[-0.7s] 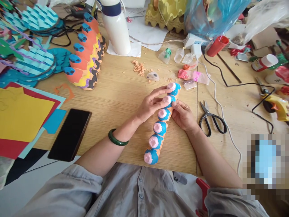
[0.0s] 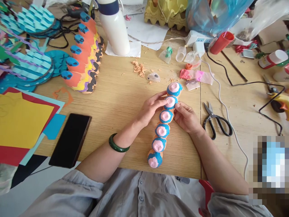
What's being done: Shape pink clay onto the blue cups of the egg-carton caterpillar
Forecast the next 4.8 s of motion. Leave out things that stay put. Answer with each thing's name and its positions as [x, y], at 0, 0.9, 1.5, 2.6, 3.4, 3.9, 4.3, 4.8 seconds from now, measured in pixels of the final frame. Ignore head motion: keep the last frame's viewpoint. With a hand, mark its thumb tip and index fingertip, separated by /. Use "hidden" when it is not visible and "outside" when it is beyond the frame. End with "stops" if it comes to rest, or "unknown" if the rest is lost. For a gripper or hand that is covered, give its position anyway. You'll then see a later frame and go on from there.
egg-carton caterpillar with blue cups and pink clay: [164, 124] [169, 118] [169, 121] [169, 131] [167, 131] [166, 130] [165, 129] [165, 123]
left hand: [169, 100]/[170, 92] [170, 98]/[170, 100] [173, 104]/[172, 103] [175, 105]/[169, 113] [173, 98]/[172, 109] [176, 104]/[167, 111] [179, 104]/[166, 111] [172, 98]/[165, 106]
right hand: [176, 104]/[173, 108] [180, 99]/[177, 101] [181, 100]/[177, 103] [181, 108]/[178, 110] [177, 109]/[177, 114] [177, 108]/[176, 113] [177, 107]/[176, 113] [176, 106]/[173, 106]

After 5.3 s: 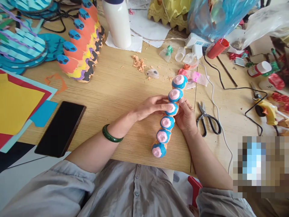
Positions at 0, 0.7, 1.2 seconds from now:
egg-carton caterpillar with blue cups and pink clay: [169, 116] [172, 110] [171, 110]
left hand: [175, 107]/[175, 103] [167, 94]/[169, 94] [173, 106]/[168, 98]
right hand: [179, 98]/[178, 102] [177, 100]/[174, 106] [176, 101]/[172, 106]

